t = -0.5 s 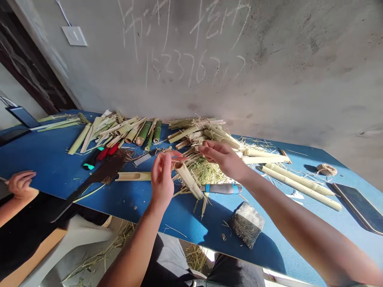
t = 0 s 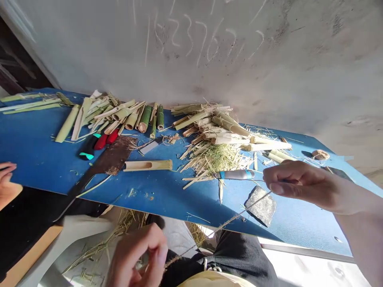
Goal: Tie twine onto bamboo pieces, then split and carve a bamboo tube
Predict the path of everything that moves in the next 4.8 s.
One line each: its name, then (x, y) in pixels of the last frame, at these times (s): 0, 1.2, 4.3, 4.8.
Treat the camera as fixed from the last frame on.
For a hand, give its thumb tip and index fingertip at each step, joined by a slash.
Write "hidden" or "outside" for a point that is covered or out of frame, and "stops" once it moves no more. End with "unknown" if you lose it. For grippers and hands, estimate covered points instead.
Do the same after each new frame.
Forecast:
length of twine: (221, 226) (232, 248) (210, 281) outside
left hand: (169, 244)/(169, 260) (207, 250)/(205, 265) (211, 286)/(209, 283) outside
right hand: (272, 182)/(286, 198) (258, 236)/(268, 252) (214, 286)/(210, 279) outside

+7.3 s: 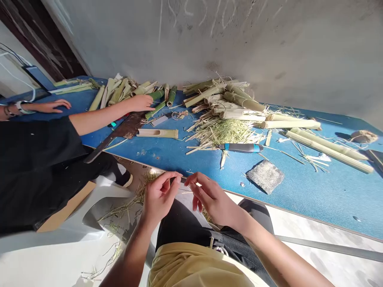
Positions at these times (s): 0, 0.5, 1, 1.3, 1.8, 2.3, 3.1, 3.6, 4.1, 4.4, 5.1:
short bamboo tube: (209, 239) (209, 239) (209, 239) (209, 239) (209, 239) (209, 239) (209, 239) (200, 250) (184, 268) outside hidden
length of twine: (181, 182) (183, 192) (183, 192) (181, 193) (180, 194) (184, 183) (210, 202) (193, 163) (279, 143) (231, 253) (254, 174)
thin wire threader: (184, 178) (182, 178) (183, 184) (182, 187) (180, 190) (186, 179) (191, 168) (196, 159) (221, 165) (243, 171) (269, 146)
left hand: (177, 179)/(180, 179) (172, 179)/(174, 191) (170, 181)/(176, 190) (166, 184)/(175, 189) (170, 185)/(172, 189) (176, 180)/(178, 182) unknown
right hand: (190, 183)/(190, 191) (188, 187)/(188, 192) (192, 188)/(190, 192) (189, 193)/(187, 196) (191, 196)/(188, 198) (187, 186)/(183, 182) (235, 155)/(227, 148) (199, 166)/(202, 172) (279, 154)/(259, 162) (257, 173)/(253, 183) (279, 151)/(275, 159)

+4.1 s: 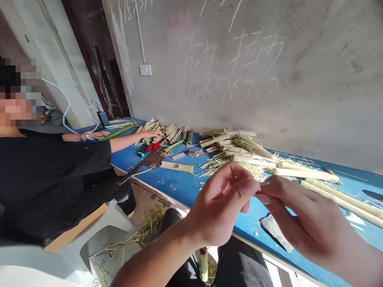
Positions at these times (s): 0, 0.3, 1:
short bamboo tube: (203, 265) outside hidden
length of twine: (259, 188) (237, 271) (256, 213)
thin wire threader: (229, 200) (244, 206) (266, 192)
left hand: (267, 179)/(252, 190) (244, 191)/(239, 197) (267, 178)/(258, 183)
right hand: (264, 196)/(252, 199) (254, 209)/(253, 218) (274, 196)/(273, 204)

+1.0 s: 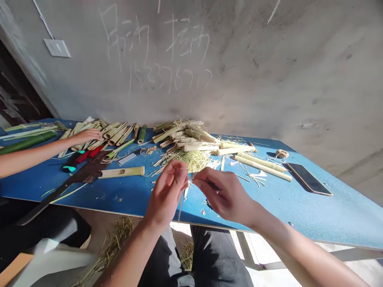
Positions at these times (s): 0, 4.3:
length of twine: (181, 203) (159, 260)
thin wire threader: (190, 179) (164, 235)
left hand: (187, 166)/(186, 171) (153, 241)/(157, 249)
right hand: (197, 181)/(197, 187) (179, 236)/(177, 238)

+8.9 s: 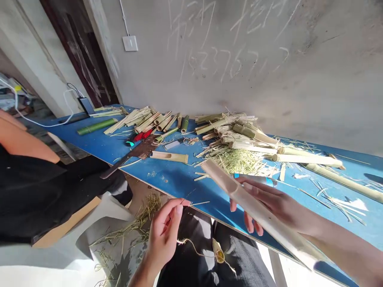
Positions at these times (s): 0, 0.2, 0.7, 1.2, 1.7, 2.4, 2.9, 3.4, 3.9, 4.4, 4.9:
length of twine: hidden (195, 242) (197, 238) (195, 242) (200, 239) (198, 234) (200, 235) (204, 235) (211, 231) (213, 231) (208, 230)
long split bamboo with holes: (263, 215) (237, 208) (228, 200) (214, 203) (209, 198) (203, 202) (203, 206) (210, 203) (231, 216) (233, 218) (220, 210)
thin wire threader: hidden (190, 189) (198, 194) (196, 189) (195, 184) (207, 179) (201, 176) (204, 177) (269, 147) hidden hidden
right hand: (247, 186)/(223, 181) (218, 188)/(206, 194) (218, 196)/(207, 193) (209, 210)/(199, 196) (193, 193)/(189, 195) (215, 162)/(211, 171) (209, 155)/(205, 163) (213, 153)/(208, 162) (280, 134)/(268, 140) (338, 187)/(337, 187) (228, 216)/(220, 209)

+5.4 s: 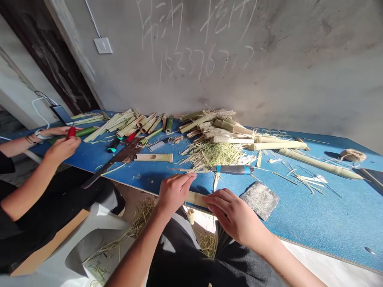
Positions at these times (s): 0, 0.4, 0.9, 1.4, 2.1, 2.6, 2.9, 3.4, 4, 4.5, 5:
short bamboo tube: (191, 215) (188, 215) (187, 220) (181, 221) (183, 221) (185, 224) (185, 224) (182, 221) (186, 222) (187, 226) (187, 223)
length of twine: (185, 203) (183, 206) (186, 173) (186, 173) (179, 189) (192, 194) (201, 198) (179, 205) (184, 188) (184, 190) (182, 202)
long split bamboo with holes: (200, 200) (208, 204) (211, 206) (211, 205) (213, 204) (217, 208) stops
left hand: (192, 177)/(196, 177) (191, 178)/(197, 172) (190, 176)/(196, 172) (194, 175)/(199, 176) (180, 196)/(180, 189) (189, 192)/(194, 186) (189, 191)/(194, 193) (181, 182)/(182, 201) (186, 196)/(187, 203) (183, 193)/(178, 206) (182, 194)/(180, 185)
right hand: (211, 206)/(201, 202) (199, 200)/(197, 202) (184, 193)/(183, 194) (185, 192)/(182, 194) (185, 189)/(186, 196) (189, 183)/(193, 193) (192, 181)/(198, 191) (188, 184)/(193, 194) (179, 187)/(180, 193) (186, 191)/(191, 202) (183, 189)/(183, 192)

